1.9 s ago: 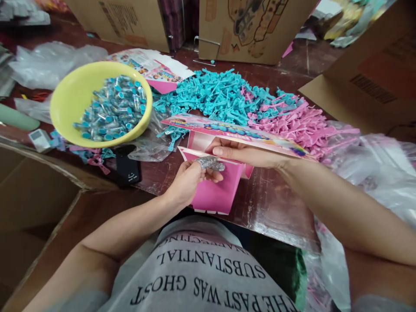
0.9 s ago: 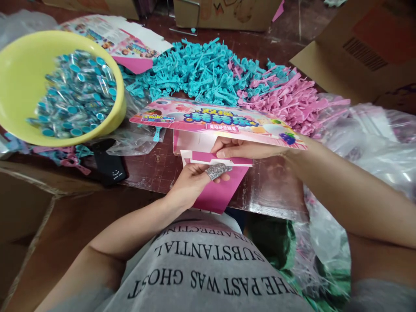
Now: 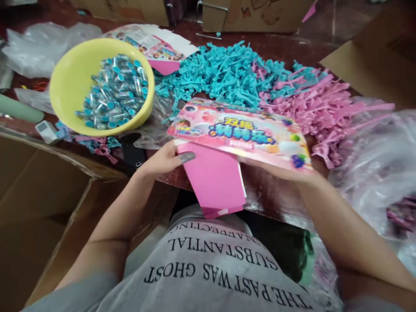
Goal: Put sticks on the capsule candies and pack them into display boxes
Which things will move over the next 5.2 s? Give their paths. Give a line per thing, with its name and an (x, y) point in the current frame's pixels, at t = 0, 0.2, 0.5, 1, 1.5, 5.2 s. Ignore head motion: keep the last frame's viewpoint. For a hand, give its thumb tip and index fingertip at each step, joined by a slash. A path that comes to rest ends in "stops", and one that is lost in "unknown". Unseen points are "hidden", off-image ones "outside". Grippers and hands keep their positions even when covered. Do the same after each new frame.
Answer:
pink cardboard display box: (224, 154) (233, 152) (237, 148) (234, 150) (237, 147) (252, 133)
left hand: (199, 160)/(194, 150) (219, 145)/(213, 138) (222, 151)/(221, 147) (218, 155)/(221, 151) (242, 180)/(235, 173) (210, 139)/(205, 132)

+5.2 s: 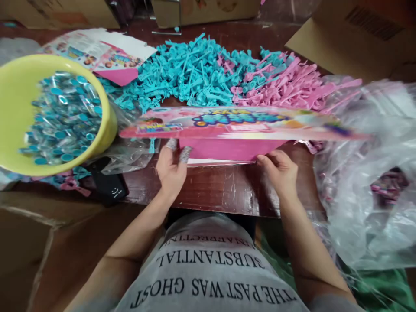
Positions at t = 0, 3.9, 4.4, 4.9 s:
pink cardboard display box: (228, 137) (263, 103) (257, 103) (257, 104)
left hand: (184, 152)/(178, 144) (245, 158)/(245, 141) (216, 94)/(214, 97) (219, 100)/(215, 112)

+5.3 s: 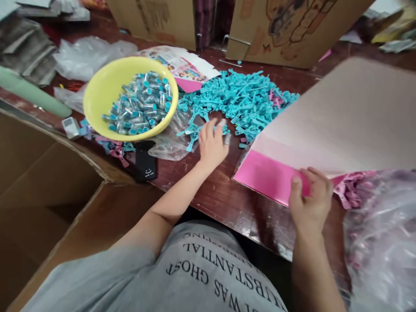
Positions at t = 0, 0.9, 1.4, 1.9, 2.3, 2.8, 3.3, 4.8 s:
teal plastic candy stick: hidden hidden (198, 155) (210, 149) (207, 158) (203, 162) (174, 162) (216, 173)
clear capsule candy with teal cap: hidden hidden (222, 134) (223, 145) (218, 154) (211, 160) (180, 151) (230, 169)
right hand: (292, 176)/(297, 166) (151, 103)/(147, 106) (218, 135)/(218, 129) (225, 147)/(222, 138) (220, 157)/(215, 149) (211, 163)/(206, 159) (155, 116)/(156, 115) (234, 176)/(233, 181)

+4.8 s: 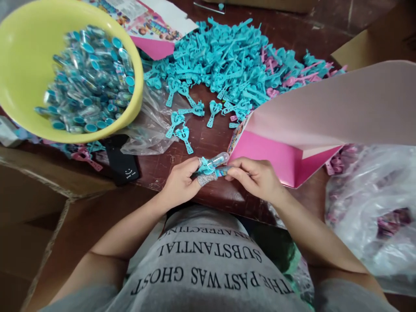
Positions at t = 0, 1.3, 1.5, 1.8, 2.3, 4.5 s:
pink cardboard display box: (302, 134) (302, 134) (302, 134) (302, 134) (300, 114) (300, 131)
teal plastic candy stick: (205, 167) (255, 153) (265, 154) (266, 128) (259, 127) hidden
teal plastic candy stick: (184, 137) (184, 137) (184, 137) (184, 137) (184, 137) (149, 157)
clear capsule candy with teal cap: (220, 159) (274, 141) (289, 145) (276, 126) (267, 123) hidden
clear capsule candy with teal cap: (223, 172) (278, 155) (294, 159) (284, 132) (278, 129) hidden
left hand: (211, 174)/(208, 174) (243, 160)/(243, 165) (244, 161)/(247, 158) (255, 179)/(265, 167) (254, 176)/(266, 170) (155, 156)/(161, 156)
right hand: (226, 170)/(225, 174) (279, 176)/(287, 129) (283, 167)/(275, 154) (269, 136)/(265, 127) (263, 132)/(255, 122) unknown

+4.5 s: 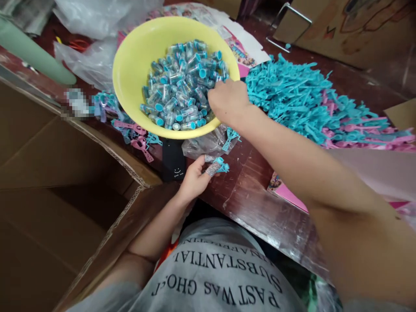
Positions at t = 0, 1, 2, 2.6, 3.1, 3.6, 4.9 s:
teal plastic candy stick: (219, 165) (221, 176) (245, 182) (294, 194) (306, 181) (317, 168) (311, 174)
clear capsule candy with teal cap: hidden (232, 174) (256, 171) (318, 196) (324, 180) (330, 166) hidden
clear capsule candy with teal cap: hidden hidden (267, 188) (322, 203) (327, 187) (330, 173) (324, 176)
left hand: (223, 164)/(219, 164) (217, 177)/(224, 173) (262, 192)/(251, 182) (290, 207)/(280, 170) (285, 192)/(288, 164) (341, 184)/(338, 149) (230, 140)/(233, 137)

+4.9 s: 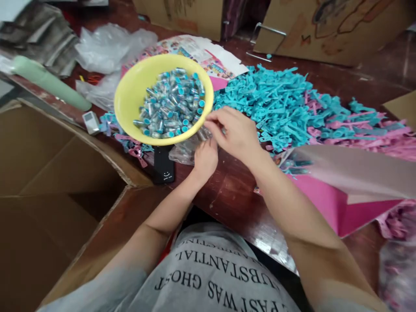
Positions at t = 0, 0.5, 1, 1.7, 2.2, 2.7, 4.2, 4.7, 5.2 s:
teal plastic candy stick: hidden (197, 162) (192, 171) (199, 181) (183, 174) (191, 173) (260, 206) (286, 177) (281, 172)
clear capsule candy with teal cap: hidden hidden (202, 166) (206, 178) (192, 164) (197, 161) (272, 201) (298, 175) (288, 170)
clear capsule candy with teal cap: hidden hidden hidden hidden hidden (203, 142) (273, 218) (300, 179) (291, 174)
left hand: (212, 142)/(216, 140) (199, 166)/(201, 163) (194, 174)/(197, 169) (193, 181)/(199, 179) (182, 176)/(187, 174) (202, 176)/(199, 174) (267, 215)/(256, 216) (268, 193)/(267, 165) (265, 190)/(266, 169)
right hand: (211, 129)/(207, 127) (162, 127)/(162, 113) (205, 167)/(196, 163) (205, 171)/(208, 182) (172, 134)/(178, 130) (200, 147)/(197, 144) (278, 231)/(277, 192) (290, 181)/(288, 172) (284, 175)/(285, 170)

